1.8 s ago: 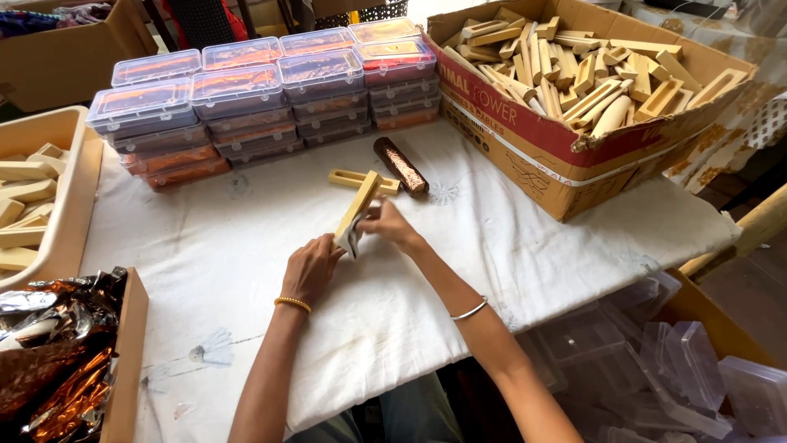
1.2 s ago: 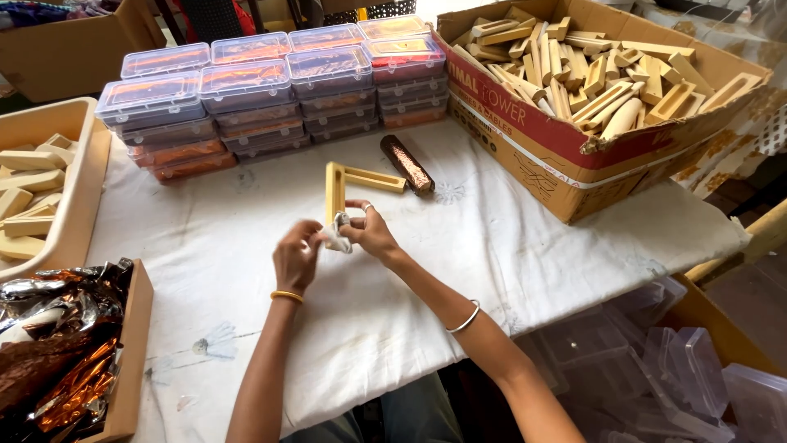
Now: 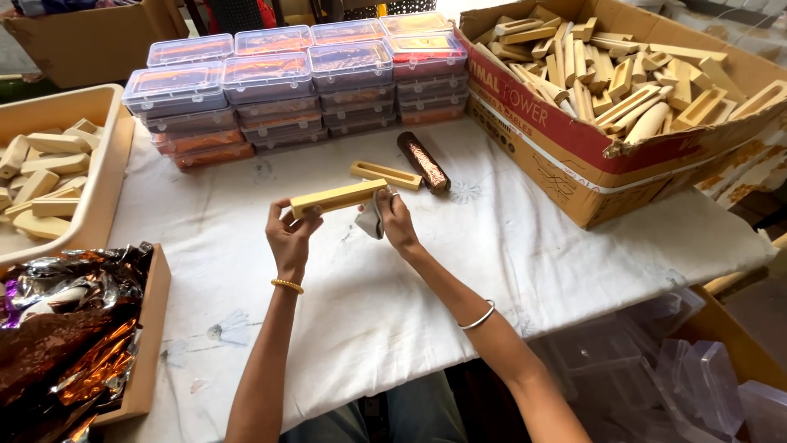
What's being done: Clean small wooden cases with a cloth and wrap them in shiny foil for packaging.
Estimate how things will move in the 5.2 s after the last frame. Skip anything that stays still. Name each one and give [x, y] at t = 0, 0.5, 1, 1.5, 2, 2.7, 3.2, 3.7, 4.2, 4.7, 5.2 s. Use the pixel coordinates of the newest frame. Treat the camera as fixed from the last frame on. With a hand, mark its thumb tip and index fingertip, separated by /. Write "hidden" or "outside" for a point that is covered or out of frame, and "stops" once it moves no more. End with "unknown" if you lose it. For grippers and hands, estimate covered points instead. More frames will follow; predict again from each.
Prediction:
slotted wooden case: [339, 197] [352, 201] [363, 215] [376, 218] [363, 221] [372, 216] [357, 226] [358, 224] [355, 222] [268, 197] [247, 215]
small grey-white cloth: [373, 215] [400, 189] [393, 213] [407, 208] [396, 217] [401, 209] [403, 220] [382, 219] [361, 235] [394, 204] [387, 211]
left hand: [315, 210]/[299, 199] [332, 218]/[330, 205] [333, 229]/[344, 210] [361, 242]/[364, 230] [332, 229]/[340, 213] [346, 233]/[345, 221] [355, 234]/[343, 230] [343, 239]/[343, 222] [342, 242]/[341, 224] [260, 216]/[259, 216] [261, 222]/[212, 220]
right hand: [380, 190]/[369, 195] [419, 181]/[404, 177] [402, 186]/[383, 182] [423, 178]/[398, 185] [395, 184]/[382, 205] [411, 176]/[392, 193] [360, 213]/[363, 211] [384, 212]/[374, 201] [358, 224]/[350, 213] [407, 200]/[407, 177] [395, 213]/[388, 190]

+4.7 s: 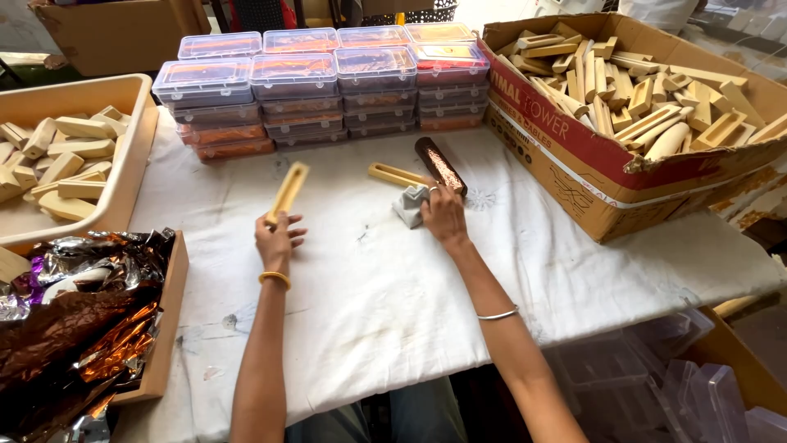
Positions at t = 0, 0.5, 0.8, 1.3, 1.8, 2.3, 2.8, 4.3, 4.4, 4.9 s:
slotted wooden case: [288, 193] [267, 209] [258, 210] stops
slotted wooden case: [402, 176] [393, 187] [363, 227] [363, 226] [356, 224] [373, 220] [363, 222] [366, 217] stops
small grey-white cloth: [409, 206] [402, 212] [396, 228] [405, 200] [366, 223] [366, 233] [388, 207] [376, 213] [364, 222] [369, 219]
left hand: [279, 211]/[278, 211] [280, 216]/[234, 212] [264, 218]/[222, 234] [342, 245]/[329, 229] [353, 238]/[336, 224] [357, 242]/[343, 225] [355, 242]/[341, 223] [354, 237]/[344, 221] stops
right hand: [422, 202]/[423, 179] [410, 214]/[404, 191] [401, 227]/[386, 214] [405, 199]/[410, 193] [372, 240]/[356, 220] [367, 240]/[354, 226] [400, 219]/[389, 207] [383, 219]/[378, 213] [374, 224]/[366, 218] [382, 224]/[370, 214]

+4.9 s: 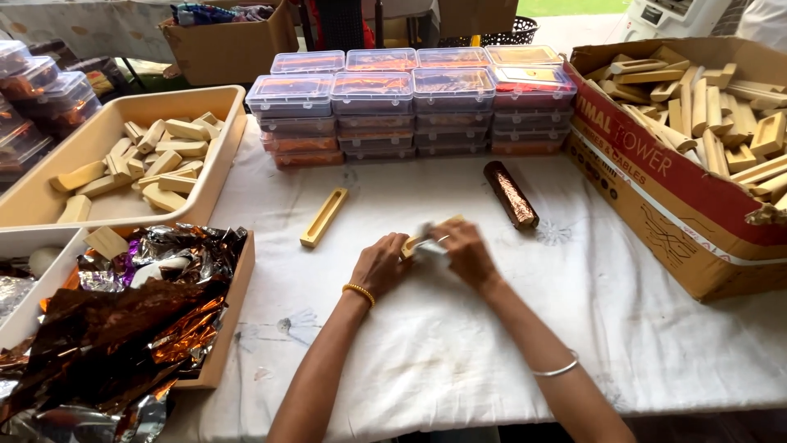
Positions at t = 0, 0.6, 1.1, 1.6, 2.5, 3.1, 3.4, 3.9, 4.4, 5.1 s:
small grey-white cloth: [428, 240] [419, 253] [462, 209] [440, 240] [447, 234] [443, 237] [431, 245] [433, 246] [442, 233] [449, 238]
left hand: [414, 254]/[404, 242] [407, 256]/[403, 242] [418, 259]/[406, 246] [416, 259]/[404, 247] [420, 260]/[407, 246] [419, 261]/[406, 246] [418, 259]/[407, 249] [420, 254]/[408, 242] [421, 263]/[408, 245] [413, 239]/[412, 224]
right hand: [441, 247]/[430, 235] [428, 253]/[423, 242] [471, 218]/[471, 208] [441, 237]/[435, 227] [452, 238]/[449, 227] [445, 241]/[446, 229] [434, 249]/[430, 243] [440, 246]/[439, 237] [439, 244]/[436, 221] [455, 235]/[449, 220]

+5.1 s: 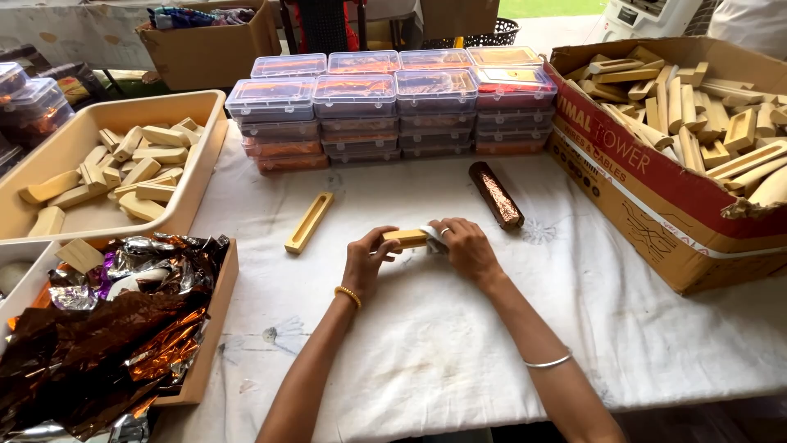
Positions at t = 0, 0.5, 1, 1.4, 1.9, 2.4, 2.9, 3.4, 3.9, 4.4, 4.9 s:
small grey-white cloth: [434, 239] [413, 239] [402, 234] [449, 223] [406, 223] [411, 222] [423, 216] [439, 226] [437, 229] [435, 223] [426, 225]
left hand: [398, 241]/[397, 226] [400, 238]/[400, 222] [396, 251]/[397, 216] [388, 231]/[383, 218] [403, 240]/[386, 211] [408, 243]/[403, 213] [400, 238]/[394, 209] [398, 239]/[387, 205] [398, 241]/[390, 206] [405, 247]/[398, 214] [406, 249]/[400, 215]
right hand: [439, 236]/[434, 221] [424, 239]/[413, 222] [408, 245]/[406, 225] [457, 225]/[456, 215] [416, 231]/[407, 217] [425, 232]/[417, 215] [431, 231]/[428, 213] [444, 232]/[439, 214] [437, 234]/[430, 211] [428, 231]/[424, 213] [423, 235]/[418, 214]

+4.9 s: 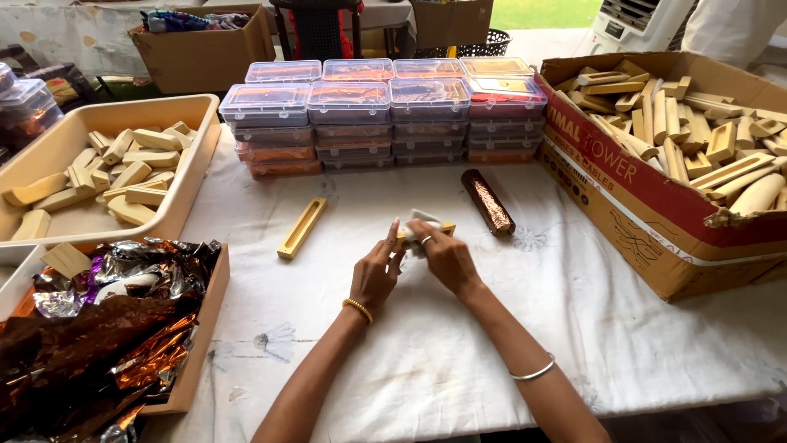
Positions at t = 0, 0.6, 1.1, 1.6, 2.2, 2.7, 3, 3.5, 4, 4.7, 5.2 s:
slotted wooden case: [423, 234] [416, 236] [421, 238] [411, 229] [408, 241] [411, 244] [415, 246] [413, 253] [412, 251] [410, 249] [420, 252]
small grey-white cloth: [421, 230] [438, 226] [409, 238] [442, 212] [426, 217] [428, 225] [440, 231] [438, 240] [439, 237] [436, 239] [455, 227]
left hand: [401, 254]/[396, 220] [399, 252]/[393, 219] [397, 254]/[395, 237] [396, 241]/[391, 228] [406, 254]/[396, 251] [406, 256]/[397, 248] [396, 254]/[399, 241] [393, 257]/[395, 246] [390, 255]/[393, 243] [391, 251]/[394, 243] [415, 266]/[406, 256]
right hand: [418, 240]/[413, 219] [432, 234]/[429, 218] [419, 244]/[403, 229] [443, 221]/[446, 195] [421, 235]/[421, 209] [435, 227]/[434, 204] [448, 218]/[441, 221] [447, 224]/[440, 234] [448, 224]/[440, 227] [442, 226]/[438, 219] [474, 216]/[450, 232]

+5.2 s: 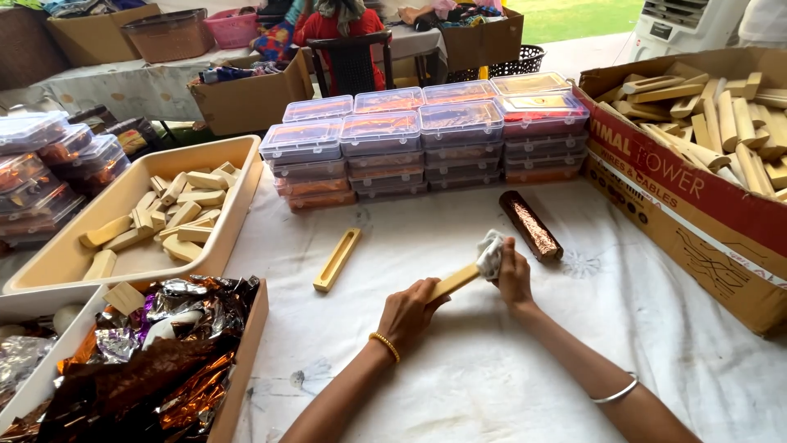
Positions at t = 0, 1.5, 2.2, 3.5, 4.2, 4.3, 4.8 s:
slotted wooden case: [453, 282] [465, 259] [473, 269] [474, 261] [478, 265] [469, 259] [480, 272]
small grey-white cloth: [489, 253] [466, 282] [486, 273] [474, 279] [486, 272] [467, 285] [501, 266]
left hand: [447, 297]/[437, 286] [458, 305]/[443, 302] [455, 306]/[446, 308] [461, 303]/[454, 306] [460, 306]/[454, 310] [458, 309]/[454, 307] [462, 317]/[456, 312]
right hand: [509, 242]/[484, 259] [463, 277]/[456, 275] [483, 266]/[475, 269] [476, 275]/[472, 274] [482, 269]/[478, 270] [464, 286]/[464, 283] [499, 262]/[489, 267]

